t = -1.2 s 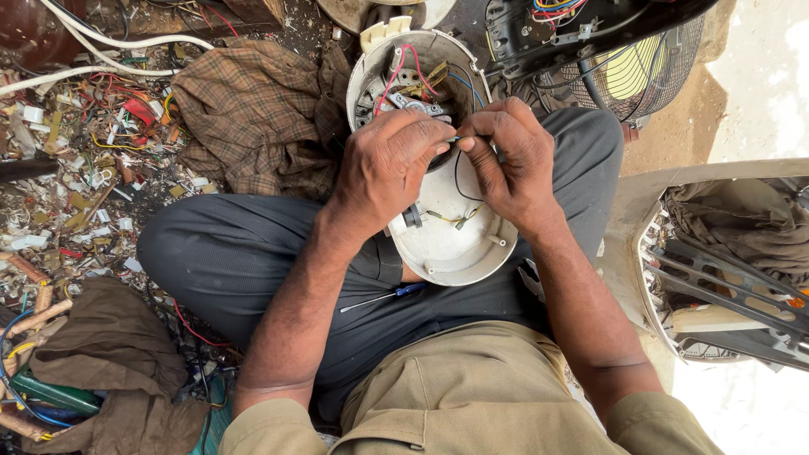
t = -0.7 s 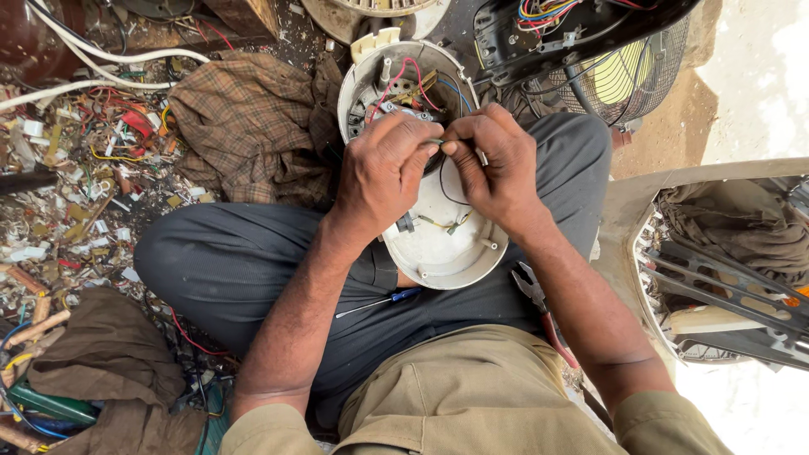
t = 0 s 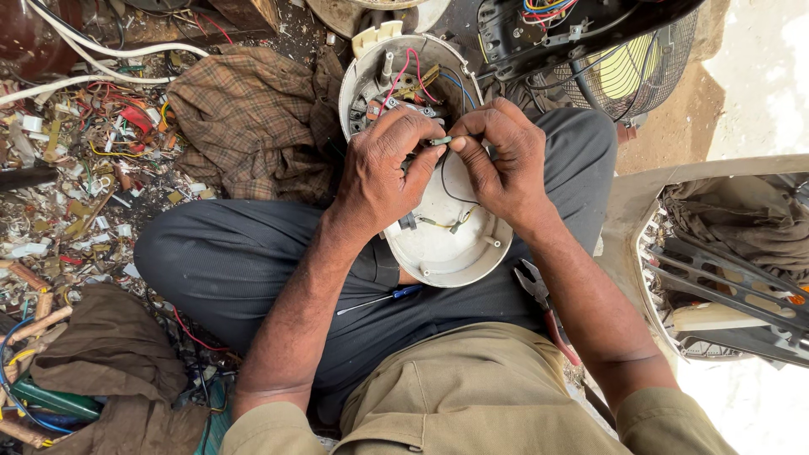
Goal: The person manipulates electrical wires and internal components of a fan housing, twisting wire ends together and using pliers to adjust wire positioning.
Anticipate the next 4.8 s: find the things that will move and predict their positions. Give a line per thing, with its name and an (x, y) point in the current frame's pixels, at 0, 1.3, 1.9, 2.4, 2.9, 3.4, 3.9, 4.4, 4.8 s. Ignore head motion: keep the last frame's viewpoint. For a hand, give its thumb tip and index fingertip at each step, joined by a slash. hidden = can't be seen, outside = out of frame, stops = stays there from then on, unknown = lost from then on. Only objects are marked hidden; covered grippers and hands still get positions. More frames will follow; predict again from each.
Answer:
thin black wire with green sleeve: (442, 171) (443, 172) (445, 177) (445, 178) (446, 177) (449, 179) (471, 208) (442, 189) (440, 190)
thin red wire: (406, 61) (406, 61) (406, 61) (406, 61) (406, 61) (423, 99) (442, 144) (442, 158) (442, 170)
left hand: (437, 147)/(434, 132) (439, 141)/(433, 133) (433, 140)/(432, 136) (435, 142)/(433, 138) (437, 146)/(438, 143) (410, 122)/(391, 91) (445, 155)/(447, 107) (421, 163)/(424, 147) (431, 162)/(439, 146)
right hand: (449, 138)/(457, 135) (445, 143)/(452, 131) (442, 152)/(442, 139) (448, 159)/(444, 140) (449, 161)/(446, 144) (454, 152)/(450, 139) (498, 140)/(493, 128) (467, 168)/(463, 155) (481, 158)/(475, 147)

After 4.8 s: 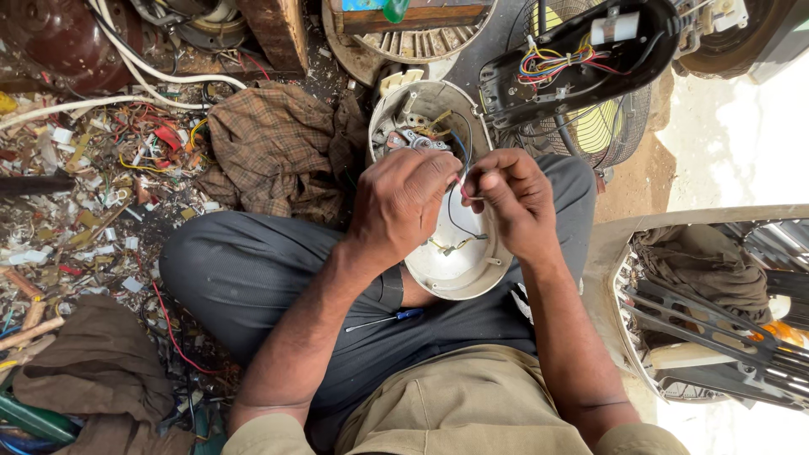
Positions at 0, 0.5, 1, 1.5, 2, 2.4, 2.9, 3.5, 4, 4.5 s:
thin red wire: (458, 181) (459, 180) (455, 180) (448, 167) hidden hidden hidden hidden hidden hidden
left hand: (446, 176)/(454, 163) (446, 176)/(457, 159) (443, 174)/(456, 155) (431, 158)/(442, 145) (457, 181)/(458, 169) (459, 184)/(457, 171) (456, 182)/(448, 178) (452, 186)/(440, 189) (450, 193)/(436, 192) (448, 180)/(440, 178)
right hand: (487, 178)/(480, 170) (476, 182)/(471, 171) (481, 177)/(478, 168) (486, 175)/(491, 163) (477, 182)/(477, 168) (475, 185)/(471, 170) (472, 189)/(475, 172) (464, 195)/(471, 179) (457, 196)/(466, 182) (468, 191)/(473, 172)

